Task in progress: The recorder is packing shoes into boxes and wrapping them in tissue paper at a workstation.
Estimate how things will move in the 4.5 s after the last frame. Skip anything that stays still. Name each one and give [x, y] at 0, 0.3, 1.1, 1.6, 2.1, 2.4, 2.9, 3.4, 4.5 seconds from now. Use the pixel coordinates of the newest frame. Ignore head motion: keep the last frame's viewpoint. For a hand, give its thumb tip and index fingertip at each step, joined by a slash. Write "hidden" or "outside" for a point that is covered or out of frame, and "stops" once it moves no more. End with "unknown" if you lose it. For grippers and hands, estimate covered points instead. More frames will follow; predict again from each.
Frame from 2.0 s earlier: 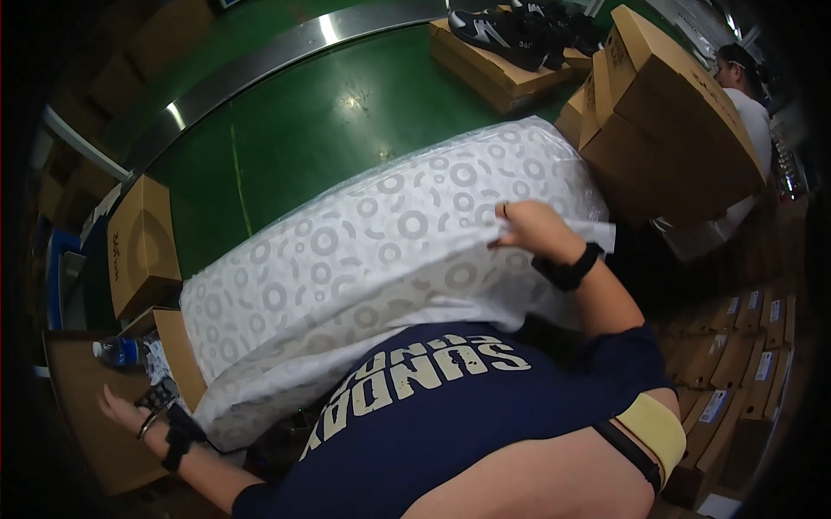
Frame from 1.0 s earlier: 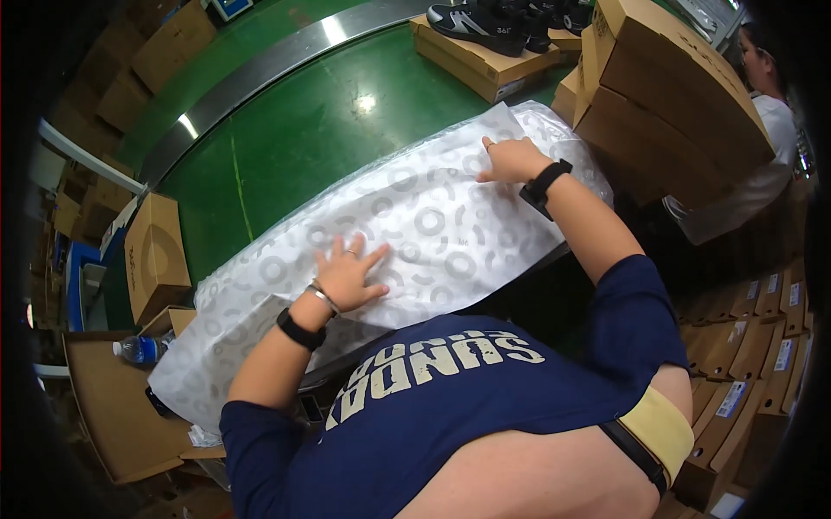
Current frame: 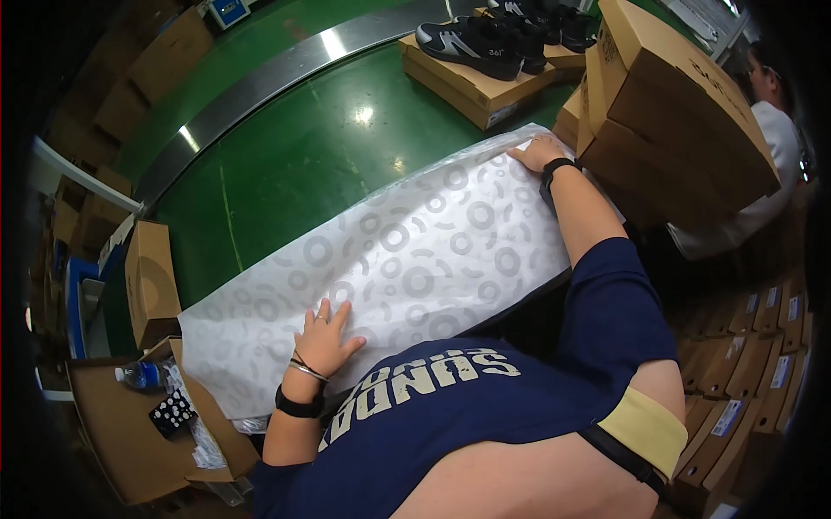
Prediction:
patterned white tissue sheet: [390, 272] [386, 270] [437, 251] [443, 259] [401, 283] [401, 283] [401, 283] [342, 311] [332, 249]
black and silver sneaker: [470, 47] [470, 47] [470, 47] [470, 47] [470, 47] [449, 45] [435, 224] [366, 287] [390, 364]
left hand: [364, 344]/[345, 304] [357, 324]/[340, 291] [384, 213]/[353, 206] [393, 224]/[351, 212] [430, 297]/[400, 248] [427, 293]/[394, 248] [380, 240]/[326, 213] [259, 377]/[235, 387] [435, 326]/[439, 276]
right hand: [510, 151]/[532, 137] [514, 144]/[517, 131] [581, 202]/[593, 194] [600, 211]/[610, 211] [482, 109]/[490, 86] [479, 44]/[478, 32] [493, 122]/[477, 55] [344, 227]/[356, 207] [355, 236]/[335, 147]

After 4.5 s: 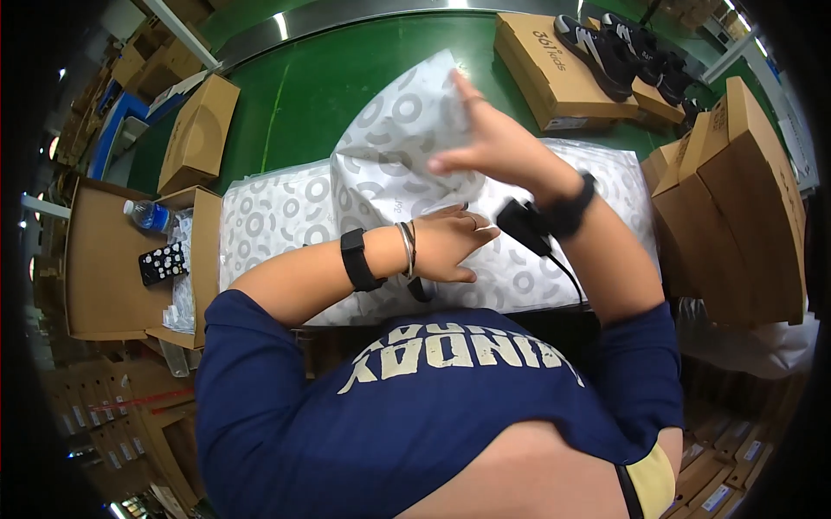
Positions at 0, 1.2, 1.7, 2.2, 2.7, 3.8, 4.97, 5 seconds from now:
patterned white tissue sheet: [409, 162] [492, 211] [527, 212] [544, 222] [441, 206] [434, 199] [406, 74] [406, 74]
black and silver sneaker: [595, 56] [577, 73] [490, 219] [490, 219] hidden hidden hidden hidden
brown 361 kids shoebox: [556, 78] [556, 78] [556, 78] [556, 78] [543, 59] [459, 74] stops
left hand: [472, 274]/[498, 232] [433, 231]/[452, 186] [435, 206]/[446, 169] [445, 193]/[450, 146] [367, 144]/[354, 116] [401, 225]/[374, 164] [217, 230]/[216, 230] [214, 229]/[213, 231]
right hand: [449, 154]/[466, 71] [603, 59]/[611, 57] [586, 225]/[592, 216] [605, 218]/[605, 211] [546, 95]/[548, 63] [483, 243]/[492, 184] [494, 161]/[489, 155] [495, 161]/[491, 155]

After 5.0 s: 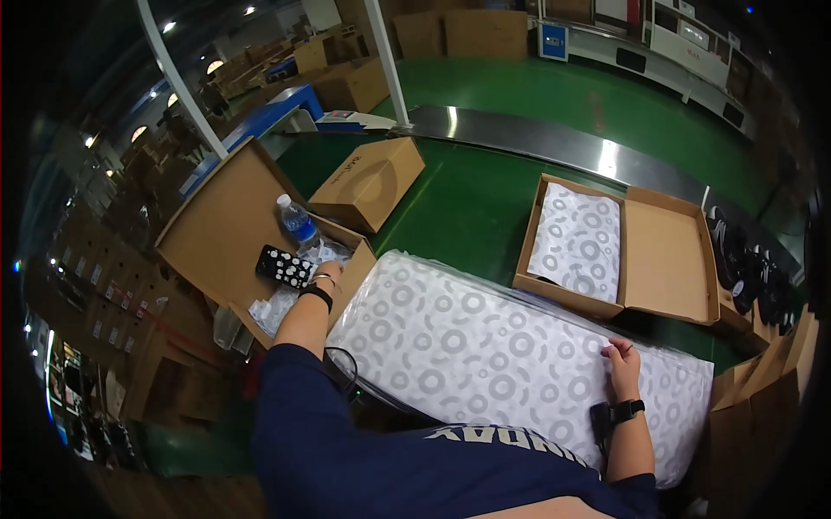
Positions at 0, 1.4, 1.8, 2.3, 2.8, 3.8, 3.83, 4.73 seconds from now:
brown 361 kids shoebox: [610, 256] [573, 243] [474, 192] [453, 185] stops
patterned white tissue sheet: [500, 362] [500, 362] [500, 362] [500, 362] [494, 364] [476, 345] [476, 345] [599, 338]
black and silver sneaker: [728, 252] [728, 252] [728, 252] [629, 341] [547, 376] [538, 349] [532, 355] hidden
brown 361 kids shoebox: [735, 317] [708, 286] [669, 265] stops
left hand: [344, 270]/[341, 270] [595, 313]/[608, 277] [499, 247]/[504, 222] [609, 320]/[630, 273] [413, 335]/[384, 313] [536, 369]/[527, 329] [526, 357]/[520, 330] [595, 410]/[626, 377]
right hand: [611, 349]/[609, 342] [708, 294]/[717, 323] [661, 265]/[690, 243] [729, 320]/[731, 282] [590, 325]/[592, 318] [604, 337]/[627, 303] [591, 327]/[608, 300] [652, 352]/[660, 320]

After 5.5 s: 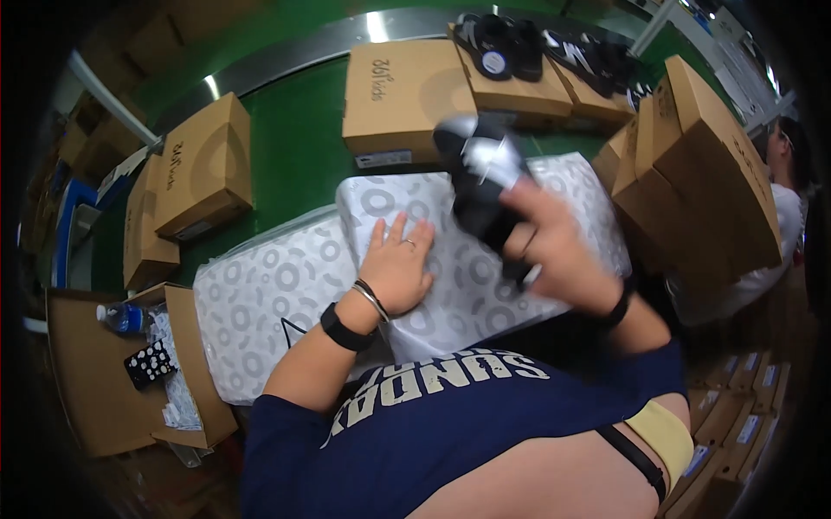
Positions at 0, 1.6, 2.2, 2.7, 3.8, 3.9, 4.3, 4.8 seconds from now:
patterned white tissue sheet: [454, 279] [425, 246] [415, 246] [349, 102] [311, 110] stops
brown 361 kids shoebox: [405, 104] [390, 90] [351, 112] stops
left hand: [428, 275]/[432, 229] [306, 122]/[333, 127] [387, 294]/[354, 237] [298, 134]/[281, 115] [172, 337]/[169, 339] [185, 358]/[183, 355] [186, 332]/[185, 335] [166, 222]/[168, 209]
right hand: [515, 251]/[512, 243] [435, 137]/[456, 95] [481, 285]/[471, 226] [367, 138]/[365, 109] [444, 194]/[444, 198] [437, 191]/[437, 194] [454, 191]/[451, 190] [466, 163]/[469, 143]

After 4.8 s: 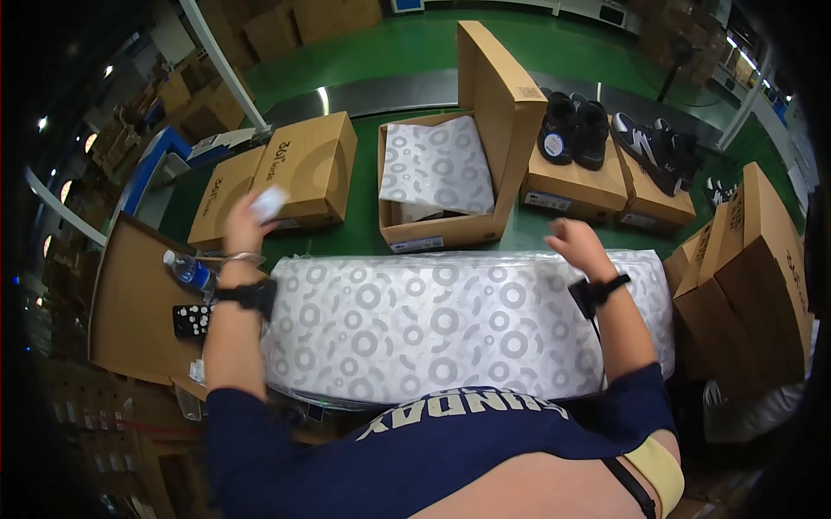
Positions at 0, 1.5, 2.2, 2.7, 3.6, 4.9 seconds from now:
patterned white tissue sheet: [448, 324] [448, 324] [396, 331] [516, 318] [490, 328] [489, 313]
black and silver sneaker: [557, 126] [507, 222] [465, 315] hidden hidden hidden
black and silver sneaker: [590, 132] [590, 132] [590, 132] [590, 132] [550, 287] hidden
brown 361 kids shoebox: [574, 182] [574, 182] [574, 182] [574, 182] [574, 182] [532, 154]
left hand: [257, 212]/[261, 201] [471, 277]/[469, 264] [324, 338]/[294, 326] [503, 338]/[514, 289] [486, 340]/[501, 286] [429, 251]/[412, 223]
right hand: [547, 240]/[553, 221] [560, 172]/[561, 148] [482, 259]/[495, 241] [589, 292]/[593, 271] [558, 354]/[558, 342] [547, 194]/[545, 153]

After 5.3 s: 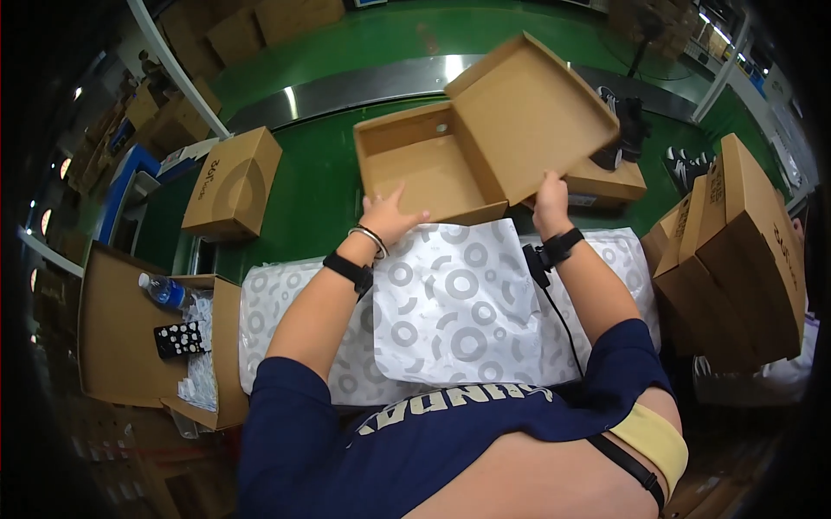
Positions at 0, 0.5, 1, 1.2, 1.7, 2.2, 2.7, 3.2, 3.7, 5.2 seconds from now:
patterned white tissue sheet: [454, 301] [461, 303] [388, 154] [403, 164] [403, 164] [403, 164] hidden hidden hidden hidden
brown 361 kids shoebox: [457, 156] [447, 169] [447, 169] [437, 169] [439, 172] [395, 170] [388, 171] hidden hidden hidden
black and silver sneaker: [579, 132] [579, 132] [579, 132] [579, 132] [579, 132] [579, 132] [579, 132] [520, 125] [444, 293] [434, 323]
brown 361 kids shoebox: [604, 183] [604, 183] [604, 183] [604, 183] [604, 183] [604, 183] [559, 162] [503, 167] stops
left hand: [427, 212]/[397, 177] [428, 334]/[398, 273] [343, 165]/[323, 148] [312, 187]/[300, 165] [209, 306]/[208, 307] [318, 173]/[344, 194] [462, 227]/[460, 188] [366, 208]/[356, 175] [383, 284]/[388, 273] [466, 337]/[475, 293]
right hand: [545, 164]/[540, 160] [511, 343]/[514, 292] [417, 182]/[417, 166] [425, 245]/[414, 213] [478, 248]/[476, 240] [460, 216]/[462, 180] [555, 172]/[583, 198] [528, 135]/[533, 122] [470, 212]/[466, 197] [481, 250]/[479, 211]

